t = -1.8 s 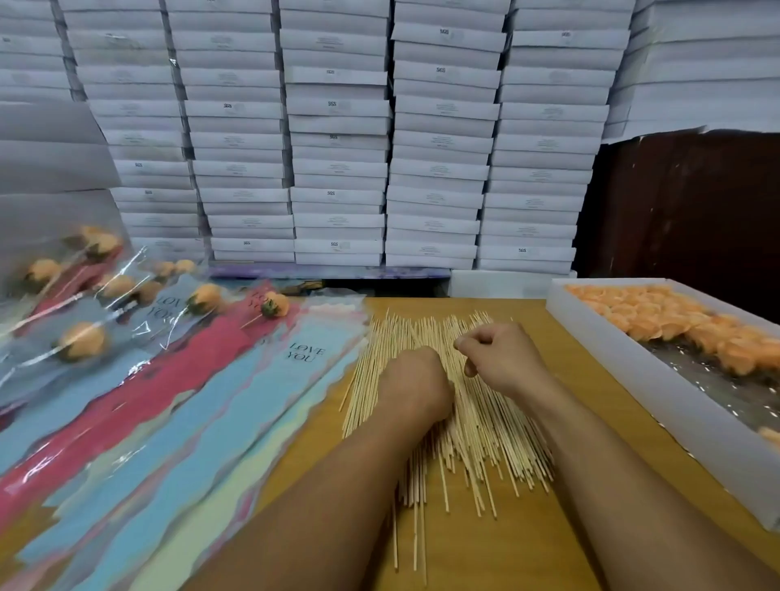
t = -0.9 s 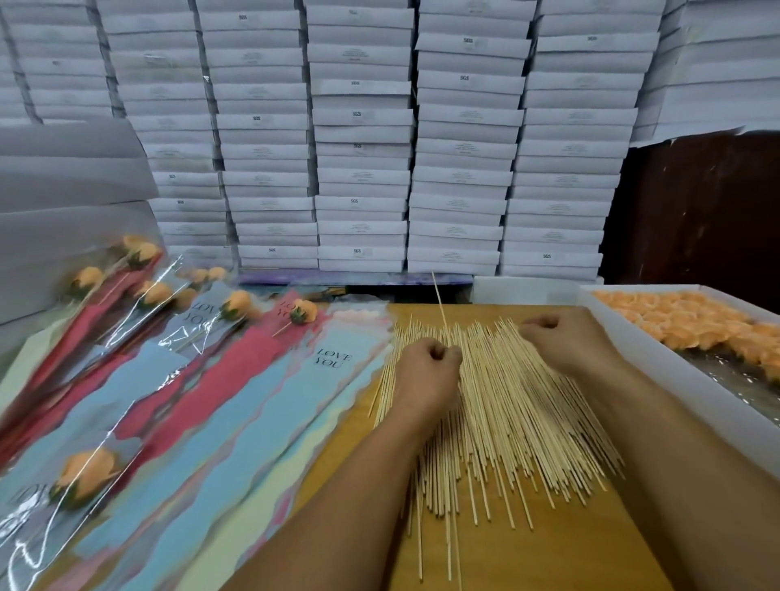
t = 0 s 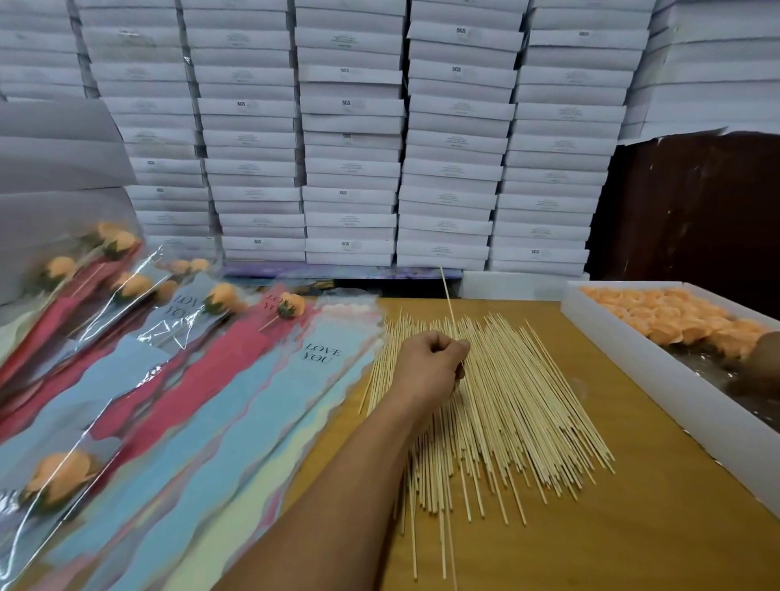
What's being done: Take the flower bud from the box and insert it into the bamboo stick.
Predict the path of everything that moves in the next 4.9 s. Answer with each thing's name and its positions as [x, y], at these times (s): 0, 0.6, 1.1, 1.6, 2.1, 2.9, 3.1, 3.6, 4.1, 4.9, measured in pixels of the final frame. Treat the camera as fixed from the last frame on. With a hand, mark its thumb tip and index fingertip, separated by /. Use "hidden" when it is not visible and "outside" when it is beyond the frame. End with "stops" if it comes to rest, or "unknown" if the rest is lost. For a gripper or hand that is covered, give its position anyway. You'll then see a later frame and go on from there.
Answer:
orange flower bud: hidden hidden hidden hidden [457, 303] [398, 296] [397, 296] [391, 291] [429, 292] [407, 291]
bamboo stick: hidden hidden hidden hidden hidden hidden [471, 427] [470, 436] [513, 452] [493, 453]

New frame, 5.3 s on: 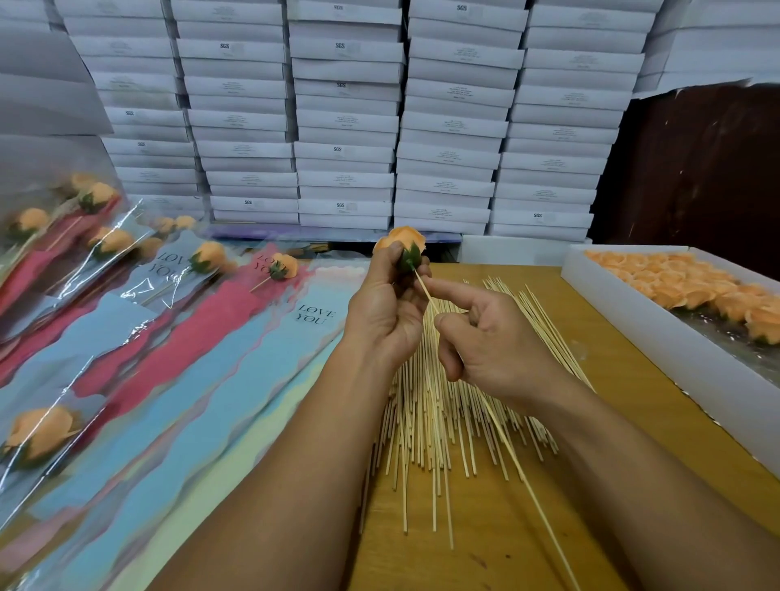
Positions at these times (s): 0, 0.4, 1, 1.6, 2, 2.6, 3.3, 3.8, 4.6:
orange flower bud: [405, 246] [405, 246] [406, 246] [408, 246] [409, 249] [421, 233] [423, 229] [417, 229] [421, 262]
bamboo stick: [490, 412] [490, 413] [491, 415] [490, 416] [490, 413] [489, 385] [487, 369] [490, 372] [498, 396]
left hand: [407, 246]/[415, 252] [409, 246]/[417, 252] [408, 248]/[418, 254] [411, 249]/[419, 253] [412, 248]/[418, 254] [419, 227]/[431, 238] [420, 226]/[433, 234] [424, 231]/[430, 240] [421, 264]/[410, 284]
right hand: [435, 318]/[409, 268] [436, 318]/[412, 268] [434, 316]/[412, 273] [436, 314]/[416, 266] [433, 316]/[413, 253] [440, 297]/[425, 244] [444, 294]/[426, 236] [449, 304]/[426, 241] [445, 311]/[431, 289]

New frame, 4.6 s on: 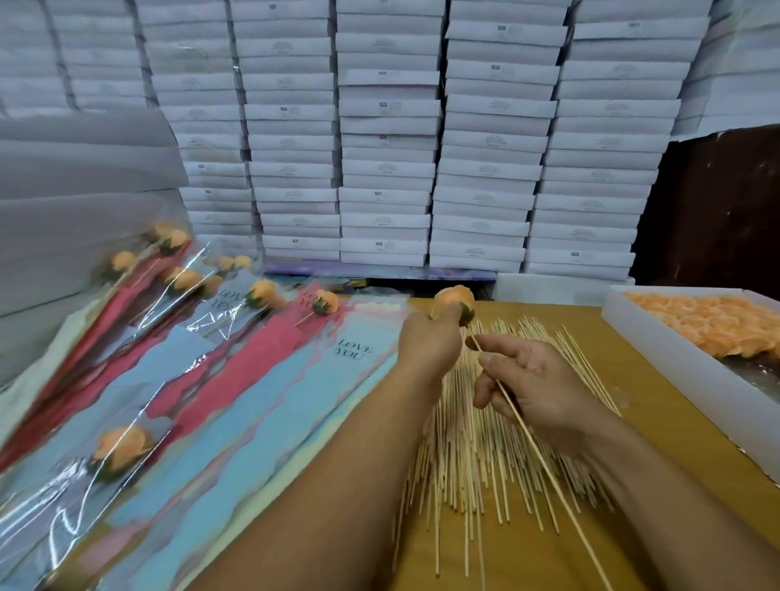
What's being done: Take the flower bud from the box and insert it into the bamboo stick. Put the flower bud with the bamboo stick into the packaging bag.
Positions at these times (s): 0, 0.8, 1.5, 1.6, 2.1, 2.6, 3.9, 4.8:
orange flower bud: [455, 305] [461, 326] [498, 292] [490, 290] [488, 302] [476, 319] [489, 252] [469, 314]
bamboo stick: [531, 441] [546, 455] [544, 452] [545, 454] [533, 455] [542, 466] [469, 358] [433, 445]
blue LOVE YOU packaging bag: [268, 441] [268, 449] [464, 500] [456, 487] [466, 485] [466, 494] [437, 518] [403, 495]
left hand: [455, 306]/[444, 324] [346, 360]/[341, 375] [486, 432]/[434, 355] [453, 368]/[395, 320] [451, 344]/[450, 319] [429, 364]/[429, 368] [446, 399]/[443, 393] [446, 374]/[438, 369]
right hand: [478, 353]/[464, 332] [491, 372]/[470, 369] [466, 360]/[479, 369] [465, 361]/[479, 373] [452, 375]/[462, 372] [465, 344]/[474, 383] [482, 290]/[464, 297] [481, 310]/[448, 336]

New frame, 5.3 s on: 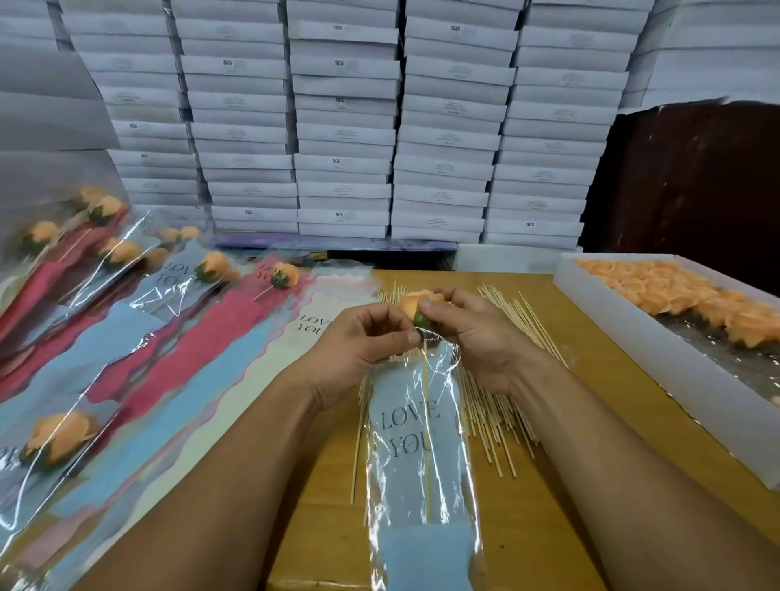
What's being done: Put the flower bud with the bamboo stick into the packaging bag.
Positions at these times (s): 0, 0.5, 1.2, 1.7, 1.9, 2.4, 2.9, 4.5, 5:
orange flower bud: [420, 308] [429, 339] [428, 443] [428, 441] [429, 420] [411, 355] [371, 287] [143, 113] [138, 236]
bamboo stick: [427, 439] [440, 454] [426, 572] [427, 573] [447, 549] [408, 447] [381, 363] hidden hidden
blue LOVE YOU packaging bag: [420, 469] [435, 474] [427, 542] [426, 549] [441, 526] [400, 475] [392, 437] [24, 201] [14, 313]
left hand: [421, 342]/[416, 338] [427, 329]/[419, 309] [412, 255]/[406, 281] [397, 469]/[427, 347] [396, 436]/[423, 347] [386, 344]/[396, 345] [341, 269]/[363, 278] [61, 253]/[72, 192] unknown
right hand: [416, 306]/[414, 299] [434, 273]/[420, 324] [398, 339]/[407, 359] [417, 355]/[422, 374] [417, 353]/[420, 371] [440, 302]/[421, 335] [388, 386]/[388, 406] [392, 341]/[380, 358] [403, 329]/[391, 346]

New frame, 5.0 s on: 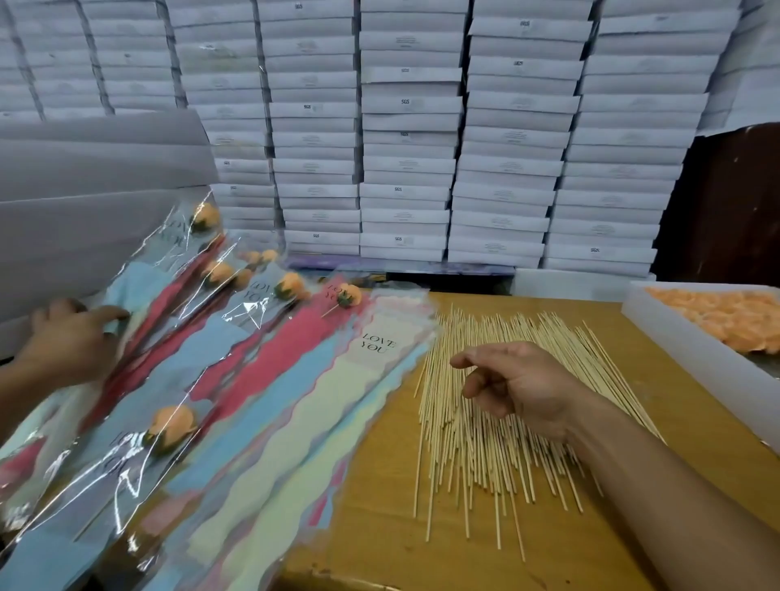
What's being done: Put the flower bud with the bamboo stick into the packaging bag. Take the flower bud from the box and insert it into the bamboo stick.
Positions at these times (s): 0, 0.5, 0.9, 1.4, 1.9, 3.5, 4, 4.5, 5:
orange flower bud: [248, 263] [233, 333] stops
blue LOVE YOU packaging bag: [220, 309] [228, 350] stops
orange flower bud: hidden hidden hidden hidden hidden outside [597, 342] [509, 334] [494, 327]
right hand: [464, 352]/[452, 368] [496, 327]/[482, 335] [538, 320]/[525, 318] [534, 318]/[522, 317] [702, 312]/[702, 320] outside [585, 327]/[598, 342] [542, 315]/[548, 340] [540, 360]/[542, 355]

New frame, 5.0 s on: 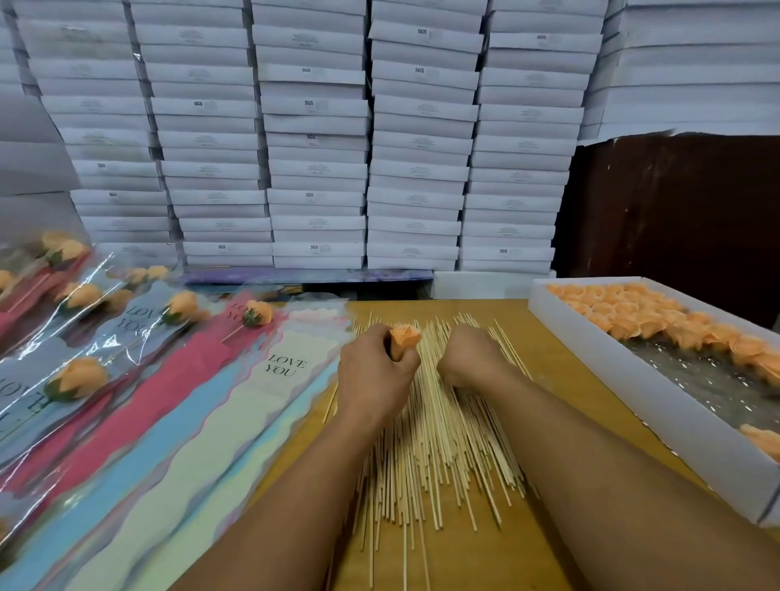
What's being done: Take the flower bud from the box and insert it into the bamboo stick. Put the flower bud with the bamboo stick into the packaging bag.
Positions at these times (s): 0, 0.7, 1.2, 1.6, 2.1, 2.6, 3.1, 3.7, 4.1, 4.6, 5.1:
orange flower bud: [403, 339] [393, 330] [355, 295] [362, 286] [364, 285] [366, 287] [374, 305] [415, 306] [407, 310] [401, 301] [418, 295]
bamboo stick: [485, 420] [511, 451] [473, 452] [479, 454] [482, 455] [487, 459] [498, 453] [504, 447] [497, 447] [485, 452] [477, 450]
cream LOVE YOU packaging bag: [205, 455] [205, 455] [205, 455] [205, 455] [205, 455] [205, 455] [205, 455] [205, 455] [188, 495] [197, 551] [305, 524]
left hand: [409, 343]/[401, 350] [399, 331]/[380, 301] [354, 292]/[371, 299] [358, 282]/[372, 288] [360, 282]/[371, 286] [367, 287]/[363, 290] [369, 301]/[373, 306] [301, 366]/[278, 355] [280, 375]/[278, 374] [316, 363]/[322, 354] [397, 332]/[348, 333]
right hand: [454, 366]/[454, 362] [448, 347]/[433, 339] [395, 342]/[368, 307] [395, 341]/[371, 307] [396, 338]/[373, 303] [399, 337]/[372, 320] [404, 343]/[382, 355] [438, 341]/[418, 350] [433, 347]/[412, 357] [418, 346]/[410, 362] [427, 339]/[413, 354]

